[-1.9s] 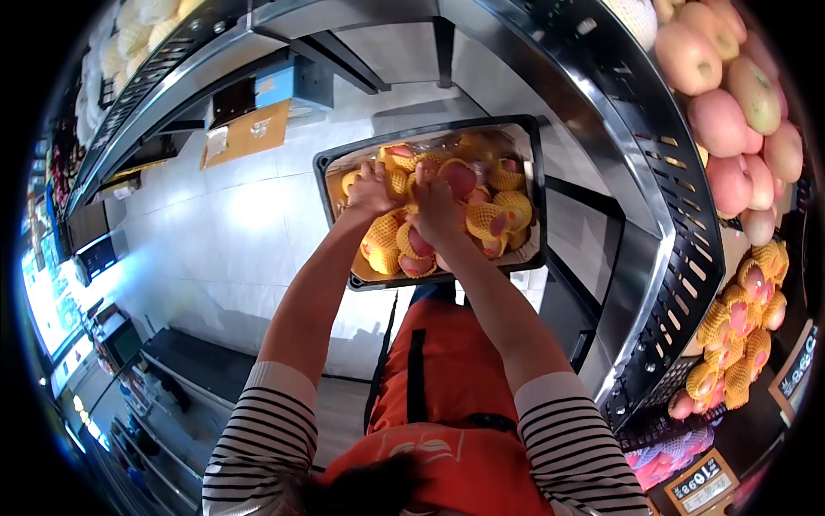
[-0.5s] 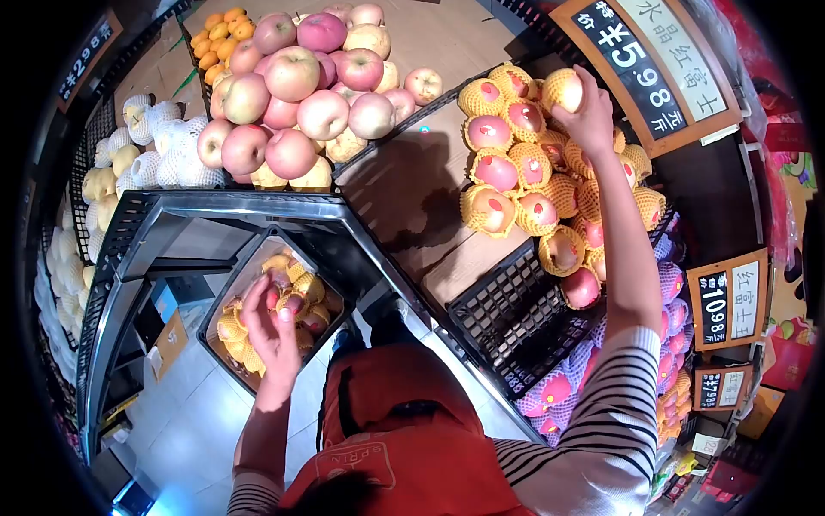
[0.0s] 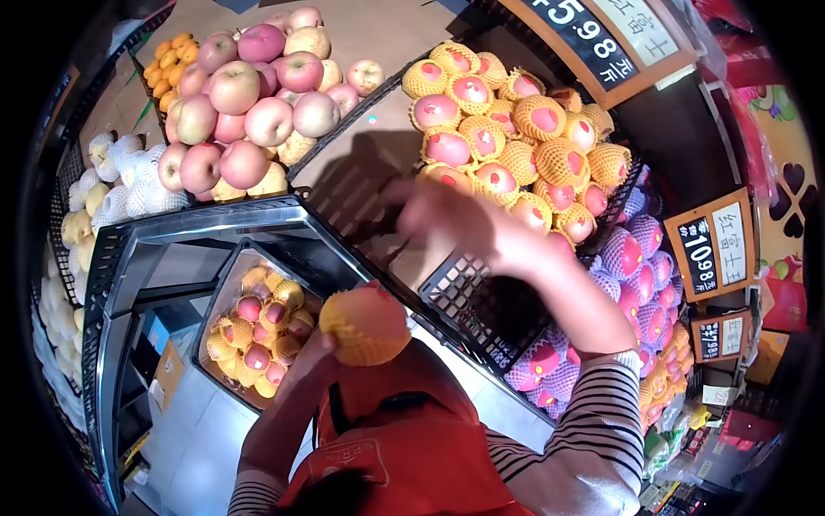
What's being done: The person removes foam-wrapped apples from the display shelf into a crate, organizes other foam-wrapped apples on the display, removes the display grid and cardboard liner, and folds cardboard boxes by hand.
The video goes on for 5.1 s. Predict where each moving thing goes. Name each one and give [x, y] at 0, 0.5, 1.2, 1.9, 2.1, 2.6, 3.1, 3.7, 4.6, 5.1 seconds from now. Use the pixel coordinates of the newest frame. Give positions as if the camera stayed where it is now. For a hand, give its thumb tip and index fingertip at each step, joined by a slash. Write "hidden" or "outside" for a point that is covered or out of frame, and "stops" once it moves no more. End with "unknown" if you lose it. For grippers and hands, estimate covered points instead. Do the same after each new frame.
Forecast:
apple in yellow foam net: [365, 325] [242, 377] [243, 402] [247, 396] stops
apple in yellow foam net: [540, 117] [541, 94] [307, 310] stops
apple in yellow foam net: [562, 163] hidden hidden hidden hidden [557, 158] [403, 330] [274, 385] [229, 378] [211, 370]
apple in yellow foam net: [525, 218] [525, 218] [525, 218] [525, 218] [525, 218] [525, 218] [525, 218] [535, 211] [261, 349] [267, 343]
left hand: [323, 337]/[365, 295] [218, 383]/[240, 356] [242, 400]/[252, 403] [247, 382]/[248, 408] [243, 380]/[245, 403] [186, 346]/[173, 337] [355, 355]/[392, 295] [265, 401]/[267, 368] [230, 379]/[213, 383] [215, 365]/[194, 364]
right hand: [406, 242]/[400, 209] [533, 105]/[554, 76] [303, 319]/[316, 297] [326, 349]/[329, 315] [314, 366]/[312, 336] [543, 160]/[580, 145] [406, 355]/[411, 295] [526, 216]/[558, 185] [259, 356]/[241, 340] [266, 360]/[260, 328]

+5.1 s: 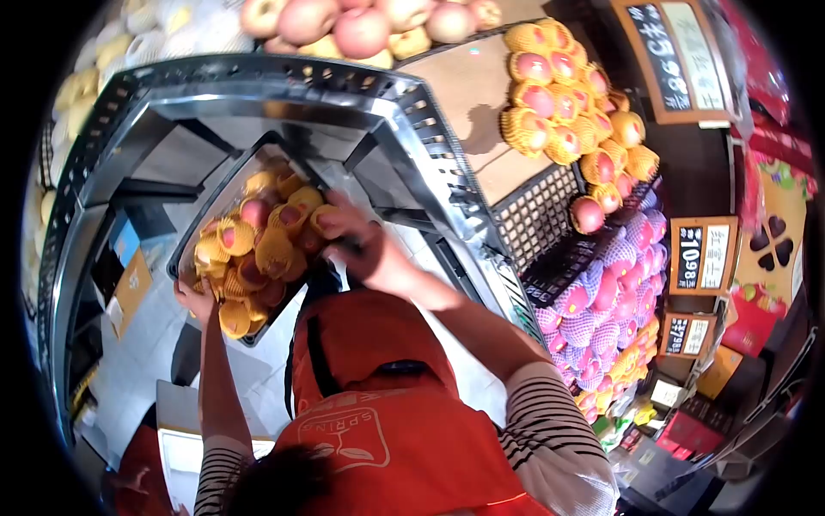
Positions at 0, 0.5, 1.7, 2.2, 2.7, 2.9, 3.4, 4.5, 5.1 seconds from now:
apple in yellow foam net: [562, 144] [561, 140] [278, 337] [276, 339] [271, 339] [271, 334] [276, 393] [369, 450] [393, 471]
apple in yellow foam net: [526, 130] [526, 130] hidden hidden hidden hidden [236, 344] [352, 443] [338, 463]
left hand: [203, 275]/[178, 272] [365, 208]/[346, 166] [270, 355]/[266, 323] [269, 357]/[262, 322] [264, 356]/[252, 320] [266, 352]/[256, 317] [270, 402]/[264, 384] [363, 456]/[361, 448] [385, 478]/[389, 471]
right hand: [333, 255]/[339, 212] [550, 154]/[579, 132] unknown

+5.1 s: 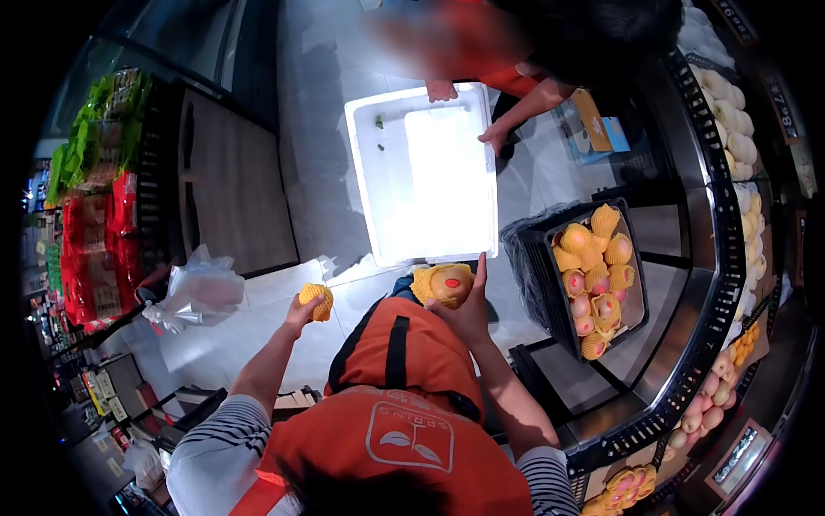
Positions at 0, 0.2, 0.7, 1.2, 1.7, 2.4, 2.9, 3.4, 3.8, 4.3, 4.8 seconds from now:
apple in yellow foam net: [316, 302] [317, 295] [328, 279] [341, 270] [328, 276] [336, 272] [382, 260] [550, 286] [591, 254] [594, 240] [598, 237]
apple in yellow foam net: [443, 285] [436, 280] [456, 300] [465, 308] [465, 308] [466, 313] [513, 372] [581, 443] [598, 472] [610, 463] [604, 462]
left hand: [323, 295]/[314, 294] [322, 291]/[318, 289] [336, 276]/[333, 272] [350, 267]/[346, 266] [337, 274]/[333, 271] [346, 270]/[343, 267] [391, 259]/[389, 255] [560, 291]/[549, 272] [598, 265]/[592, 243] [602, 251]/[595, 228] [607, 244]/[601, 214]
right hand: [432, 304]/[486, 256] [422, 296]/[478, 249] [441, 318]/[508, 284] [451, 326]/[522, 300] [450, 327]/[520, 298] [452, 335]/[524, 307] [503, 391]/[569, 392] [583, 457]/[613, 464] [604, 482]/[620, 499] [624, 461]/[615, 486] [628, 480]/[636, 491]

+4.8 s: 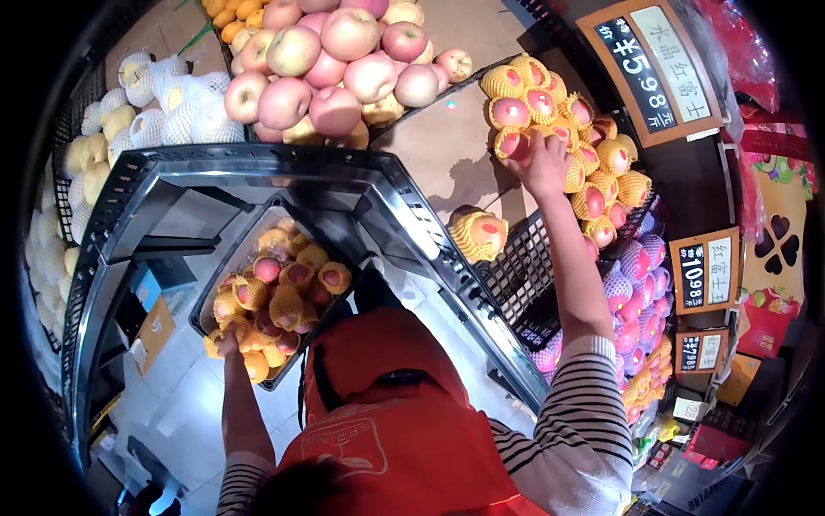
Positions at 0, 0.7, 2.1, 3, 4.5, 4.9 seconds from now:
red apple: [513, 146] [586, 204] [535, 224] [479, 206] [245, 319] [245, 319]
yellow foam net sleeve: [512, 147] [585, 204] [535, 213] [551, 233] [518, 285] [518, 285]
left hand: [233, 322]/[216, 336] [231, 336]/[214, 339] [519, 238]/[541, 213] [449, 200]/[476, 190] [287, 232]/[252, 214] [427, 204]/[415, 173]
right hand: [512, 163]/[535, 133] [613, 216]/[585, 178] [546, 226]/[526, 232] [578, 258]/[572, 258] [531, 158]/[561, 134] [553, 153]/[560, 146]

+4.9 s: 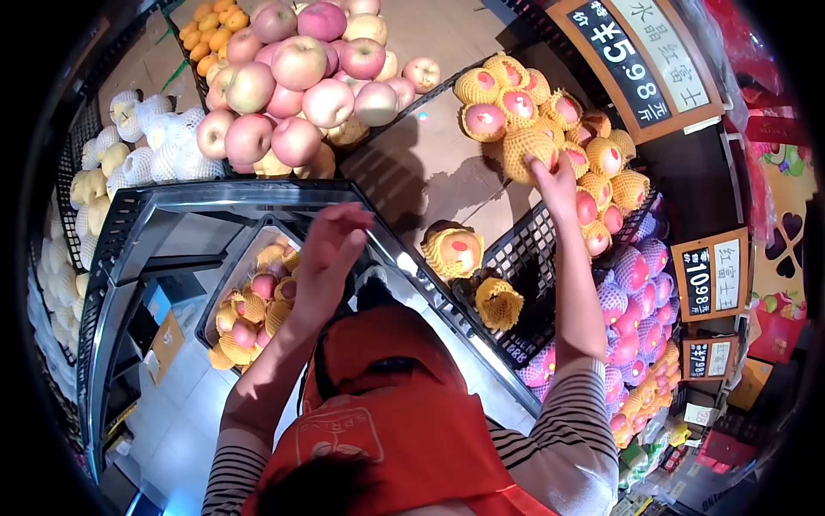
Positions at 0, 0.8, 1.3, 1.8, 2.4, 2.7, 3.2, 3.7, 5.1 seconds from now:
apple in yellow foam net: [528, 155] [252, 374] [263, 378] [268, 368] [274, 370] stops
apple in yellow foam net: [483, 121] [484, 119] [394, 157] [263, 264] [260, 260] hidden hidden hidden hidden
apple in yellow foam net: [518, 107] [518, 107] [518, 107] [518, 107] [518, 107] [518, 107] [509, 103] [436, 217] [250, 352]
apple in yellow foam net: [477, 86] [477, 86] [477, 86] [477, 86] [477, 86] [477, 86] [477, 86] [477, 86] [519, 91]
left hand: [362, 239]/[357, 204] [235, 376]/[248, 361] [253, 375]/[260, 373] [262, 367]/[272, 372] [264, 367]/[276, 369] [260, 363]/[274, 362] [236, 334]/[234, 329] [369, 225]/[408, 201] [241, 357]/[255, 340]
right hand: [525, 161]/[536, 152] [464, 120]/[497, 98] [412, 162]/[424, 132] [269, 273]/[261, 247] [274, 292]/[271, 261] [344, 308]/[312, 280] [501, 119]/[522, 84] [439, 236]/[426, 181] [523, 97]/[535, 86]

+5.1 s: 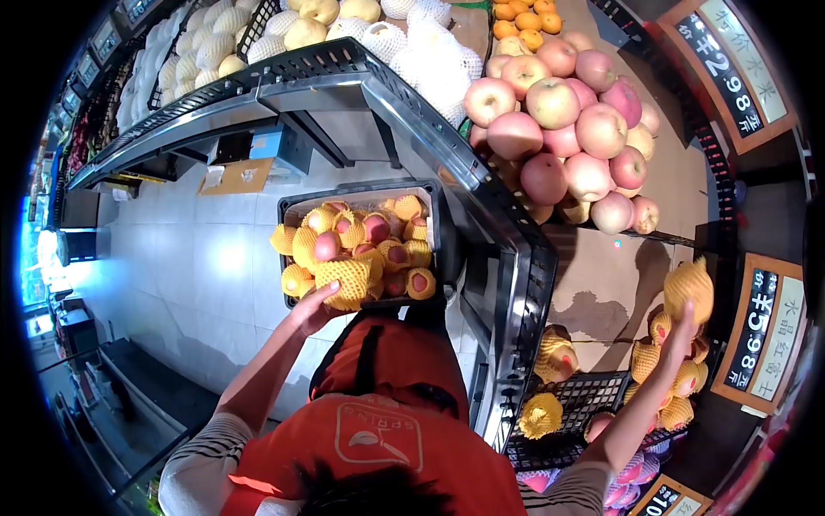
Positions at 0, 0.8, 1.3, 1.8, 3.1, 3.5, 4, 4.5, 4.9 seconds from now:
apple in yellow foam net: [344, 284] [363, 199] [367, 199] [412, 214] hidden hidden hidden hidden hidden
apple in yellow foam net: [688, 293] [396, 207] [408, 214] hidden hidden hidden hidden hidden hidden
apple in yellow foam net: [665, 328] [665, 328] [665, 328] [665, 328] [482, 326] [446, 286] [304, 271] [319, 249] [353, 220]
apple in yellow foam net: [688, 379] [688, 379] [688, 379] [688, 379] [687, 383] [549, 393] [371, 314] [367, 261] [382, 222]
apple in yellow foam net: [647, 361] [647, 361] [647, 361] [647, 361] [647, 361] [647, 361] [647, 361] [648, 353] [662, 378]
left hand: [335, 281]/[352, 274] [362, 216]/[356, 188] [366, 224]/[369, 187] [381, 254]/[382, 253] [562, 335]/[569, 346] [495, 320]/[525, 342] [328, 272]/[359, 278] [301, 249]/[332, 241] [331, 218]/[363, 221]
right hand: [689, 302]/[696, 295] [381, 207]/[420, 213] [375, 225]/[405, 205] [619, 356]/[642, 344] [676, 389]/[702, 384] [535, 431]/[583, 373] [631, 375]/[665, 346] [636, 368]/[665, 347] [666, 404]/[680, 369]

